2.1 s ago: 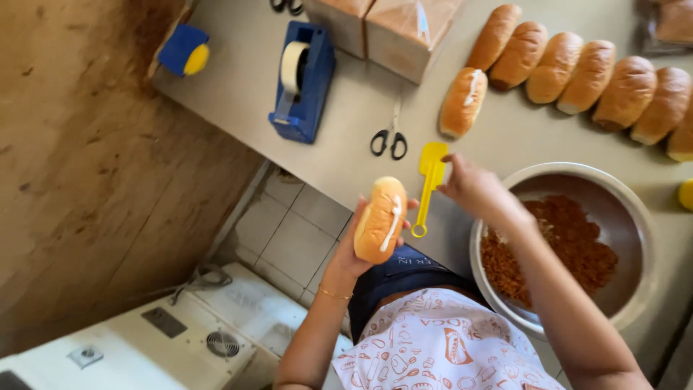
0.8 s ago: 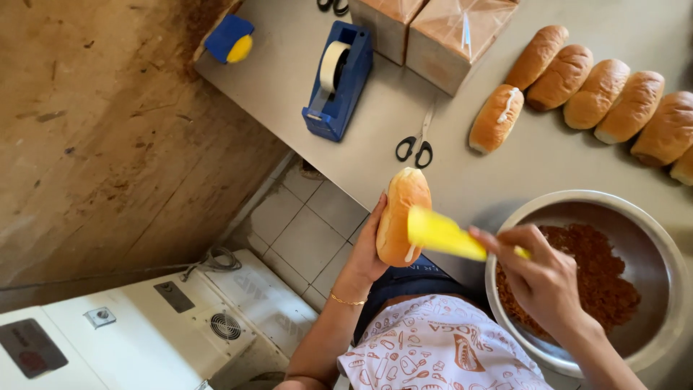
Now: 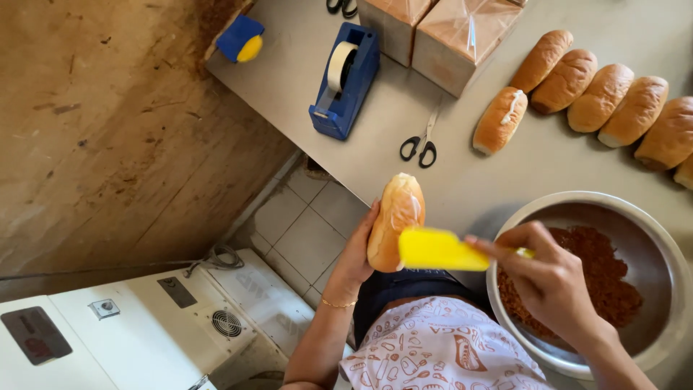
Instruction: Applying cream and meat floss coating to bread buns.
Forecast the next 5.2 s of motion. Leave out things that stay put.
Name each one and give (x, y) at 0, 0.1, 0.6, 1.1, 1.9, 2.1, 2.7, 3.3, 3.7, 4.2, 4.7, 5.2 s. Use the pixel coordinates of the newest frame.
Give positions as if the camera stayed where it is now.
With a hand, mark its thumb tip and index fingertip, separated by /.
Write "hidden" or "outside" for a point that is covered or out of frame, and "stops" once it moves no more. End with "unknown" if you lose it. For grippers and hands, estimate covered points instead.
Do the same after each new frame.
oblong golden bread bun: (396, 222) (400, 226) (396, 211) (389, 209) (394, 208) (395, 216) (392, 216) (391, 219) (397, 219) (394, 231) (386, 224) (395, 224)
yellow plastic spatula: (460, 251) (465, 223) (444, 233) (441, 259) (426, 252) (461, 232) (491, 200) (438, 235) (443, 244) (453, 235) (503, 181) (508, 179)
left hand: (377, 205)/(402, 205) (380, 205)/(410, 208) (377, 189)/(406, 191) (370, 191)/(397, 195) (377, 190)/(401, 193) (380, 191)/(405, 195) (380, 191)/(407, 201) (387, 196)/(412, 204) (390, 200)/(412, 204) (385, 206)/(401, 218) (380, 200)/(400, 209) (389, 198)/(411, 205)
right hand: (503, 256)/(475, 239) (506, 243)/(476, 224) (485, 247)/(452, 229) (487, 259)/(450, 249) (471, 254)/(436, 240) (469, 233)/(478, 232) (491, 206)/(512, 194) (464, 221)/(433, 219) (460, 231)/(457, 228) (477, 227)/(457, 218) (531, 198)/(490, 178) (515, 192)/(508, 182)

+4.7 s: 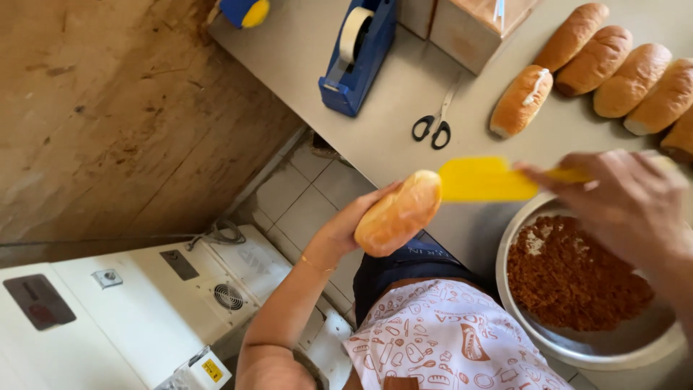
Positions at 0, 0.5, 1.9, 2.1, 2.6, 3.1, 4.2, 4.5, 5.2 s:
oblong golden bread bun: (398, 213) (408, 214) (402, 219) (400, 222) (365, 213) (377, 224) (468, 226) (483, 231) (545, 264)
yellow plastic spatula: (531, 178) (537, 176) (491, 224) (504, 214) (485, 147) (450, 140) stops
left hand: (395, 189)/(414, 199) (404, 187)/(427, 196) (395, 202)/(421, 208) (390, 201)/(416, 206) (361, 201)/(389, 185) (375, 208)/(401, 189) (450, 210)/(479, 204) (462, 213)/(485, 214) (536, 239)/(546, 243)
right hand: (557, 198)/(516, 173) (541, 190)/(535, 179) (518, 231)/(495, 217) (526, 225)/(503, 206) (491, 171)/(489, 156) (477, 171)/(486, 145) (526, 269)/(526, 250) (537, 274)/(534, 258) (610, 272)/(599, 245)

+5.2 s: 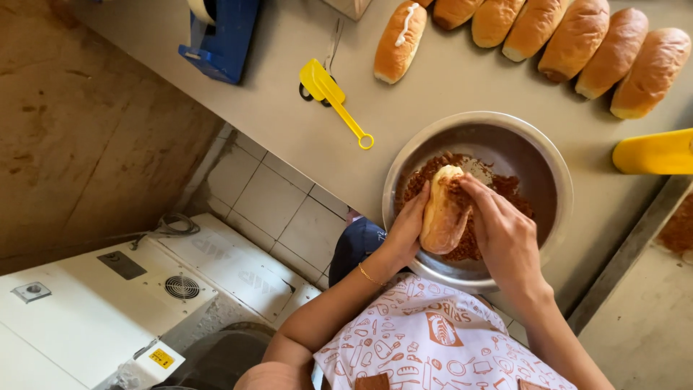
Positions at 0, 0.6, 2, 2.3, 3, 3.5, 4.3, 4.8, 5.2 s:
oblong golden bread bun: (445, 210) (448, 210) (442, 206) (442, 206) (430, 201) (440, 203) stops
left hand: (429, 187)/(448, 189) (432, 186)/(451, 189) (425, 182)/(445, 187) (424, 180)/(443, 183) (411, 178)/(431, 178) (422, 177)/(441, 178) stops
right hand: (478, 206)/(462, 181) (477, 207)/(470, 191) (463, 206)/(447, 198) (454, 214)/(448, 204) (461, 245)/(458, 224) (475, 215)/(460, 195) (462, 219)/(453, 210) (454, 222)/(444, 217) (461, 218)/(461, 211)

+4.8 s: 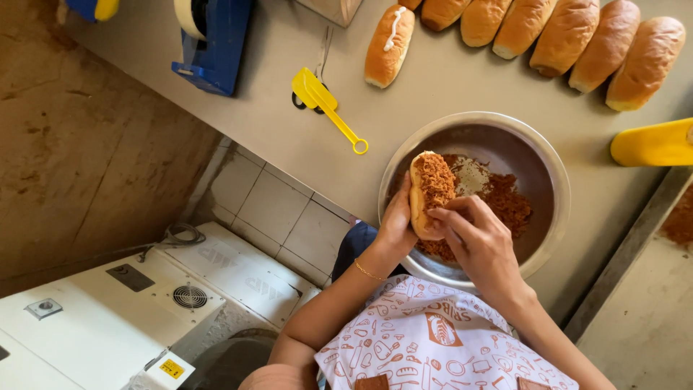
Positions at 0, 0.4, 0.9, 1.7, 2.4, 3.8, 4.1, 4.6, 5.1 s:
left hand: (408, 175)/(427, 175) (410, 176)/(430, 176) (414, 180)/(432, 179) (417, 174)/(437, 177) (408, 171)/(426, 170) (418, 172)/(436, 176) (416, 172)/(438, 175) (415, 171)/(436, 174) (420, 169)/(443, 177)
right hand: (445, 222)/(435, 218) (452, 218)/(451, 212) (436, 204)/(471, 169) (432, 224)/(464, 169) (467, 245)/(463, 227) (452, 219)/(445, 209) (473, 218)/(463, 210) (457, 222)/(448, 216) (438, 226)/(469, 187)

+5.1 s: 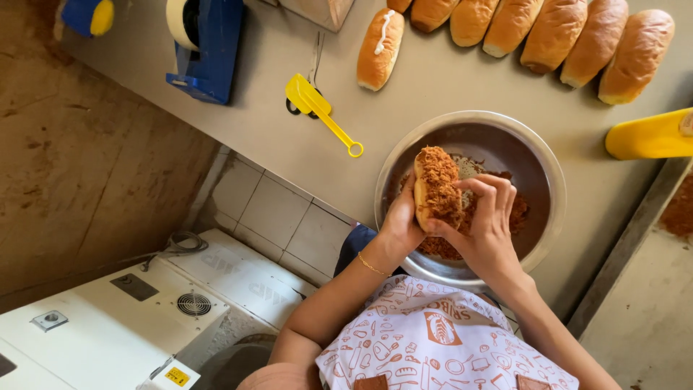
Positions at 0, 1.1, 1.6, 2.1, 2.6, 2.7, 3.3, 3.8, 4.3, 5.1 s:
oblong golden bread bun: (437, 191) (441, 204) (440, 212) (440, 218) (440, 218) (441, 216) (436, 202) (432, 196) stops
left hand: (412, 167)/(436, 174) (419, 182)/(434, 176) (426, 188)/(441, 182) (427, 189)/(444, 187) (431, 185)/(448, 186) (430, 182)/(450, 189) (419, 170)/(440, 184) (420, 166)/(442, 179) (428, 166)/(451, 179) (423, 166)/(447, 176)
right hand: (429, 224)/(458, 184) (434, 205)/(472, 155) (445, 186)/(476, 137) (453, 173)/(469, 128) (447, 173)/(454, 128) (449, 173)/(457, 126) (442, 203)/(466, 142) (450, 243)/(447, 222) (455, 222)/(453, 213) (455, 218)/(446, 209)

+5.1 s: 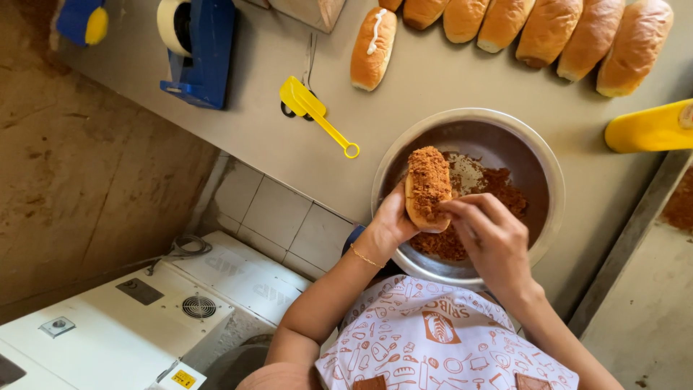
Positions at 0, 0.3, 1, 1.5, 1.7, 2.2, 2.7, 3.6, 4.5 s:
oblong golden bread bun: (428, 190) (430, 191) (432, 190) (437, 196) (440, 200) (442, 206) (442, 207) (440, 199) (435, 195)
left hand: (420, 162)/(444, 172) (417, 164)/(442, 173) (416, 166)/(440, 173) (416, 169)/(438, 168) (416, 175)/(435, 171) (425, 181)/(439, 173) (426, 181)/(441, 174) (424, 170)/(442, 170) (419, 166)/(441, 171)
right hand: (453, 214)/(444, 206) (457, 208)/(452, 203) (445, 212)/(474, 191) (431, 209)/(475, 161) (434, 200)/(476, 153) (442, 181)/(473, 134) (438, 184)/(464, 127) (429, 214)/(465, 144) (433, 210)/(473, 145)

